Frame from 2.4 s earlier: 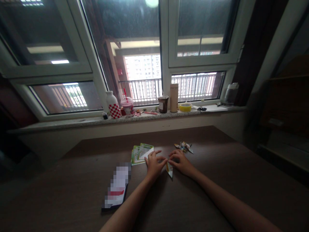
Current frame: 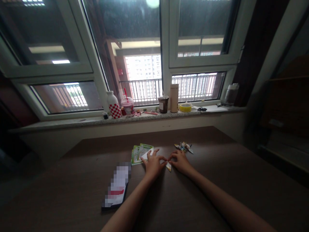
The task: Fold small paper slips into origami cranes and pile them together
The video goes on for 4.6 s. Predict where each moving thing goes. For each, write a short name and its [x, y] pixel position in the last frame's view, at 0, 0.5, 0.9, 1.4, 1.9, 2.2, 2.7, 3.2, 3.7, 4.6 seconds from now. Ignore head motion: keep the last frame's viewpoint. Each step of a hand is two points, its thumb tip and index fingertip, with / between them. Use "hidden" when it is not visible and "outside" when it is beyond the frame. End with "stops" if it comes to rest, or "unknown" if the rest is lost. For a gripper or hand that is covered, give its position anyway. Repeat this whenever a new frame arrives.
left hand: [166, 162]/[167, 161] [166, 163]/[166, 163] [167, 165]/[167, 163] [170, 169]/[167, 162] [170, 169]/[167, 162] [167, 166]/[167, 162] [167, 164]/[167, 162] [168, 162]/[166, 162] [165, 163]/[166, 161] [168, 167]/[167, 162]
right hand: [169, 161]/[168, 160] [170, 162]/[168, 161] [170, 164]/[168, 162] [170, 167]/[168, 162] [170, 169]/[168, 162] [171, 172]/[168, 162] [170, 162]/[169, 161] [169, 161]/[169, 161] [171, 162]/[169, 161] [171, 166]/[169, 162]

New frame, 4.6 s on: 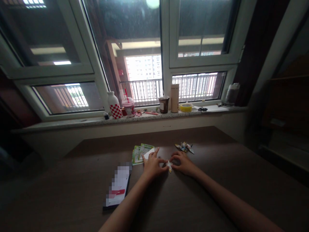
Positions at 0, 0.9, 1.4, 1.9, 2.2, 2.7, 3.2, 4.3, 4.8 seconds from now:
small folded paper slip: [169, 166] [170, 166] [170, 166] [170, 166] [169, 165] [169, 165] [169, 166] [155, 169] [155, 169]
left hand: [168, 167]/[167, 162] [170, 171]/[168, 163] [168, 168]/[168, 163] [166, 165]/[167, 163] [166, 165]/[167, 163] [166, 164]/[167, 163] [167, 166]/[167, 163] [153, 170]/[154, 166] [153, 170]/[153, 166]
right hand: [171, 165]/[170, 162] [171, 170]/[170, 162] [172, 173]/[170, 162] [171, 166]/[170, 164] [171, 164]/[171, 164] [171, 163]/[172, 164] [170, 166]/[170, 164] [155, 166]/[155, 167] [154, 166]/[154, 166]

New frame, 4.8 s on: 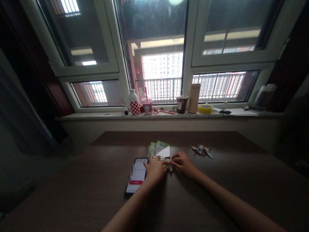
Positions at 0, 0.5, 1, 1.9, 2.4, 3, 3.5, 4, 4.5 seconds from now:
small folded paper slip: [170, 166] [175, 165] [178, 165] stops
left hand: [169, 166]/[169, 163] [173, 163]/[173, 162] [174, 161]/[175, 161] [177, 161]/[177, 161] [177, 162]/[178, 161] stops
right hand: [170, 163]/[170, 163] [176, 161]/[175, 163] [179, 161]/[179, 161] [181, 159]/[181, 160] [181, 161]/[179, 160] [181, 162]/[177, 161] [181, 162]/[177, 162] [182, 163]/[180, 161] [182, 162]/[181, 161]

